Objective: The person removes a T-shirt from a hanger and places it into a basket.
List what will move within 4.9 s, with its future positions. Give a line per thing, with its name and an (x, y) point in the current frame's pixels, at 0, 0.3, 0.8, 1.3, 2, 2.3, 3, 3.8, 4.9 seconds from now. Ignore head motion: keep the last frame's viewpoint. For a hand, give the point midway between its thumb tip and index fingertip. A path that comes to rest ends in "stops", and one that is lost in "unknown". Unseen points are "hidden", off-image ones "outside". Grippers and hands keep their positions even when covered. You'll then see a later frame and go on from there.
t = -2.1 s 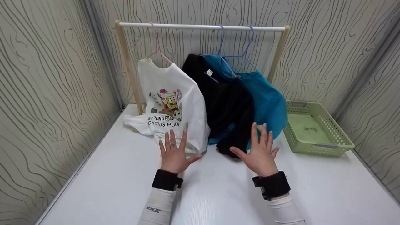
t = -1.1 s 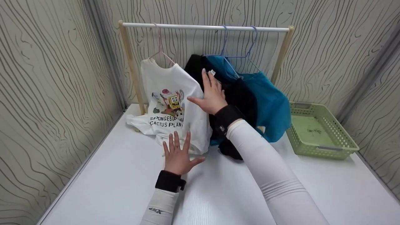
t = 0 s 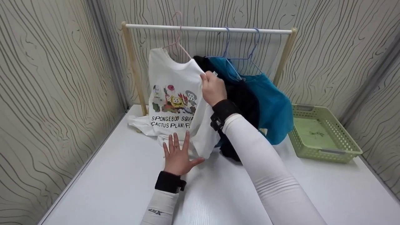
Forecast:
white SpongeBob T-shirt: (178, 105) (182, 106) (201, 132) (215, 162) (215, 168) (215, 171) (212, 165) (210, 164) (204, 162)
pink wire hanger: (177, 44) (189, 46) (209, 89) (218, 132) (230, 139) (232, 150) (242, 147) (252, 138) (334, 124)
left hand: (200, 151) (200, 150) (182, 140) (191, 148) (199, 161) (205, 165) (193, 153) (181, 148) (180, 151)
right hand: (208, 84) (223, 95) (256, 138) (280, 162) (259, 152) (238, 151) (246, 151) (260, 144) (349, 142)

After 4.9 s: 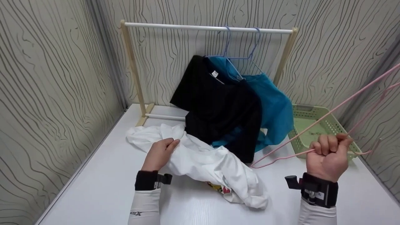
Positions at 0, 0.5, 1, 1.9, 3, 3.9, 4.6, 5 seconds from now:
pink wire hanger: (334, 125) (308, 122) (254, 137) (234, 157) (220, 137) (229, 108) (208, 65) (197, 60)
left hand: (179, 151) (178, 149) (178, 128) (206, 158) (185, 146) (194, 158) (193, 161) (193, 162)
right hand: (350, 143) (325, 137) (276, 139) (246, 153) (276, 150) (281, 138) (250, 89) (230, 77)

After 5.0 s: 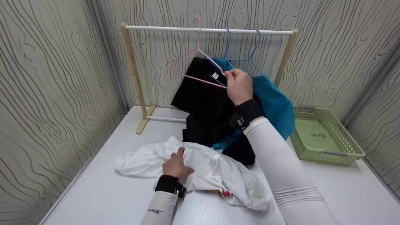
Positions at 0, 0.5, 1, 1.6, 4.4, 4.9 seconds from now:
white SpongeBob T-shirt: (201, 169) (200, 171) (207, 161) (199, 144) hidden hidden
pink wire hanger: (197, 63) (178, 71) (181, 69) stops
left hand: (194, 164) (192, 165) (196, 150) (187, 133) (195, 151) unknown
right hand: (231, 79) (214, 91) (228, 138) (225, 154) unknown

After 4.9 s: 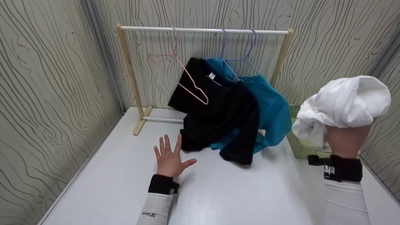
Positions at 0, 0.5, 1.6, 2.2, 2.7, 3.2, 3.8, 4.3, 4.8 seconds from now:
black T-shirt: (220, 108) (220, 108) (220, 108) (220, 108) (219, 110) (217, 110) (220, 121) (229, 139) (233, 151)
blue wire hanger: (223, 61) (223, 61) (223, 61) (223, 61) (223, 60) (222, 58) (226, 71) (229, 105) (223, 131)

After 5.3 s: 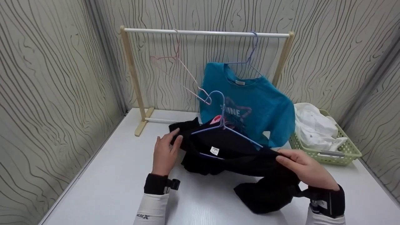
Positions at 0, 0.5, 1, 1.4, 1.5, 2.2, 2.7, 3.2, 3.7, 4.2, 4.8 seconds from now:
black T-shirt: (238, 164) (225, 174) (215, 177) stops
blue wire hanger: (223, 136) (223, 137) (229, 148) (234, 151) (235, 150) (256, 136) (315, 123) (328, 126) (323, 123) (291, 127) (254, 148)
left hand: (184, 138) (174, 147) (185, 152) (188, 153) (186, 152) (173, 148) (171, 148) (171, 150) (173, 146) (165, 132) (180, 133)
right hand: (282, 166) (278, 160) (248, 149) (241, 152) (242, 152) (275, 141) (328, 140) (343, 141) (334, 139) (315, 135) (271, 143)

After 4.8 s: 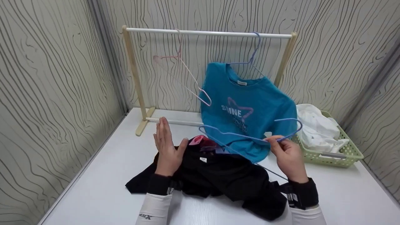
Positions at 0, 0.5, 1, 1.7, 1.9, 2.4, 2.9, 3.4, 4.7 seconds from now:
blue wire hanger: (255, 149) (241, 160) (234, 153) (222, 142) (224, 142) (228, 138) (245, 117) (253, 105) (222, 74)
left hand: (181, 133) (213, 157) (200, 156) (186, 150) (187, 150) (189, 142) (195, 143) (213, 164) (212, 172)
right hand: (272, 144) (251, 154) (263, 146) (275, 155) (277, 155) (286, 151) (298, 144) (300, 138) (253, 92)

